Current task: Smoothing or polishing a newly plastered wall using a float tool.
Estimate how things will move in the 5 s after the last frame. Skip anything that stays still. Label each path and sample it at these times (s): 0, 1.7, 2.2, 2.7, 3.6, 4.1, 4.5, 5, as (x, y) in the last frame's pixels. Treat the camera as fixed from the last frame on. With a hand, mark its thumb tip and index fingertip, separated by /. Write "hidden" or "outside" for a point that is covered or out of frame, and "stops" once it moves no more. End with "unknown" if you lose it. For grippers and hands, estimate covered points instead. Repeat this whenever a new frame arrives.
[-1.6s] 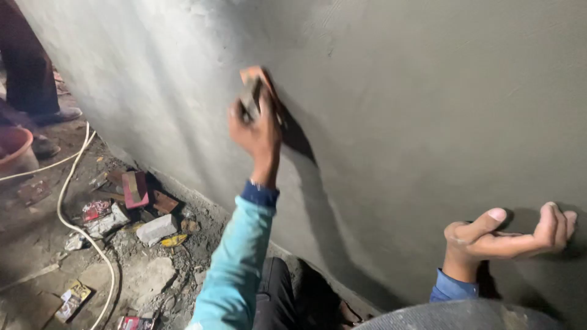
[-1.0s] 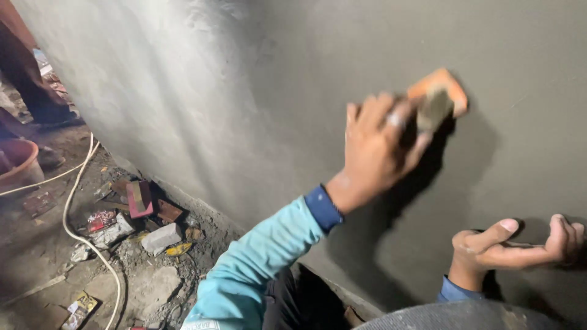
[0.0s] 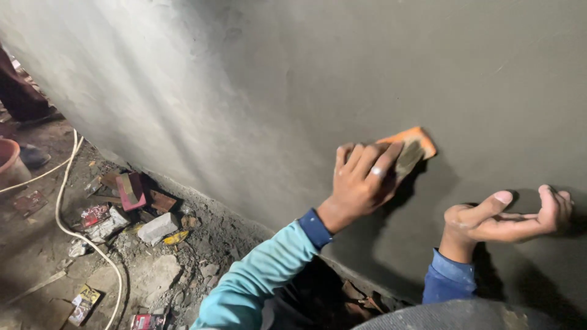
orange plastering float: (402, 152) outside outside (339, 148) (437, 215) (433, 232) (415, 277) (533, 287)
left hand: (393, 162)/(388, 134) (320, 40)/(292, 14) (222, 30)/(196, 16) (344, 166)/(330, 143) (425, 227)/(443, 215) (426, 246)/(439, 234) (412, 292)/(410, 275) (416, 313)/(423, 297)
right hand: (506, 194)/(541, 186) (513, 210)/(563, 214) (503, 217)/(551, 232) (514, 211)/(564, 227) (548, 212)/(578, 212) (550, 282)/(568, 284) (409, 285)/(430, 280) (544, 294)/(568, 317)

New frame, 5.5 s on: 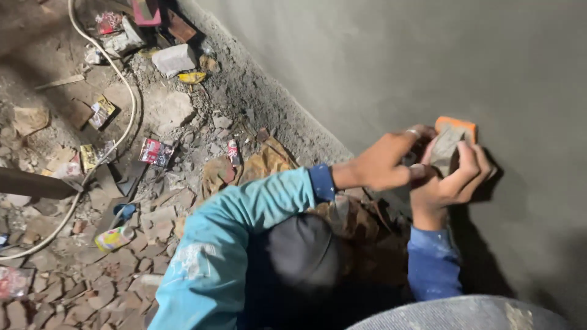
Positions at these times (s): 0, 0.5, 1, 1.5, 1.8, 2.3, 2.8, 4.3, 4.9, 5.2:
orange plastering float: (449, 147) (280, 62) (316, 55) (281, 1) (280, 39) (264, 24) (273, 29) (263, 11) outside outside
left hand: (421, 170)/(436, 133) (282, 60)/(277, 62) (316, 55)/(307, 47) outside (279, 34)/(276, 39) (261, 19)/(258, 28) (276, 22)/(270, 23) (261, 3)/(257, 9) outside outside
right hand: (435, 140)/(462, 139) (296, 79)/(297, 52) outside/(470, 5) outside outside outside unknown

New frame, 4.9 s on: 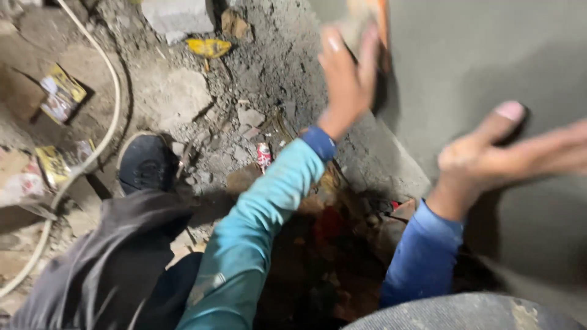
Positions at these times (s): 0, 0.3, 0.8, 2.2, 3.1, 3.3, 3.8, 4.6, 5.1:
orange plastering float: (371, 23) (333, 8) outside outside (455, 90) (464, 79) (488, 62) outside outside
left hand: (364, 32)/(347, 30) (333, 8)/(322, 14) outside outside (448, 90)/(428, 84) (458, 88)/(436, 85) (395, 1)/(366, 32) outside outside
right hand: (521, 116)/outside (468, 66)/(563, 55) (499, 53)/outside (498, 74)/outside (467, 126)/(507, 97) (451, 128)/(501, 78) (462, 79)/(495, 67) outside outside

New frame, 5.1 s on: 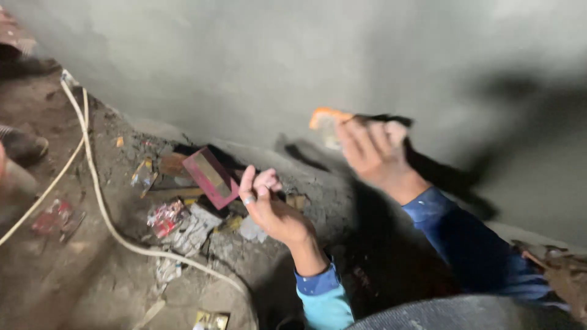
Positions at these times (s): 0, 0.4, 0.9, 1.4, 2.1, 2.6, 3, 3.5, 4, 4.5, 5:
orange plastering float: (338, 128) (287, 141) (239, 152) (190, 140) (143, 93) (224, 66) (370, 86) (454, 97) outside outside outside
left hand: (260, 190)/(253, 172) (284, 182)/(284, 173) (187, 220)/(183, 202) (172, 208)/(161, 188) (178, 204)/(170, 186) (198, 194)/(173, 183) (264, 173)/(239, 154) (335, 173)/(314, 140) outside outside outside

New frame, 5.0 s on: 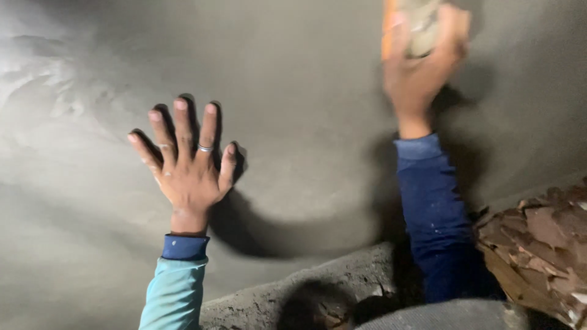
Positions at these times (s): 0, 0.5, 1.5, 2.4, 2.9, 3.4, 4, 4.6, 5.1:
orange plastering float: (413, 26) (486, 19) (426, 126) (346, 138) (380, 166) (453, 139) (399, 152) (499, 93) (432, 131)
left hand: (228, 142)/(209, 106) (272, 119)/(271, 74) (285, 116)/(291, 61) (308, 153)/(313, 121) (275, 181)/(289, 158) (272, 191)/(275, 161) (321, 173)/(329, 139) (324, 188)/(324, 151) (349, 184)/(352, 152)
right hand: (381, 37)/(406, 38) (472, 25)/(480, 27) (408, 131)/(421, 133) (343, 144)/(364, 135) (379, 168)/(395, 161) (446, 135)/(453, 129) (417, 148)/(432, 144) (472, 115)/(488, 113) (441, 131)/(462, 119)

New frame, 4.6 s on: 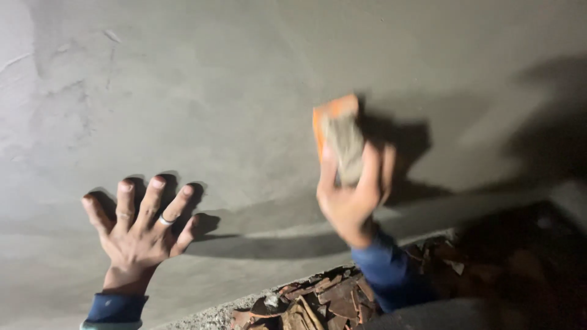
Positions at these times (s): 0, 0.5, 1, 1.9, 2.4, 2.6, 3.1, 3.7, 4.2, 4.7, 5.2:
orange plastering float: (340, 139) (261, 180) (254, 169) (308, 181) (265, 180) (242, 187) (200, 271) (166, 310) outside outside (341, 310)
left hand: (195, 220)/(188, 186) (216, 218)/(210, 189) (206, 165)/(188, 125) (221, 120)/(205, 58) unknown
right hand: (315, 160)/(331, 159) (275, 178)/(288, 170) (269, 166)/(270, 149) (316, 191)/(325, 173) (284, 188)/(276, 174) (256, 201)/(252, 186) (215, 277)/(216, 261) (178, 325)/(177, 300) outside/(220, 322) outside (352, 313)/(349, 306)

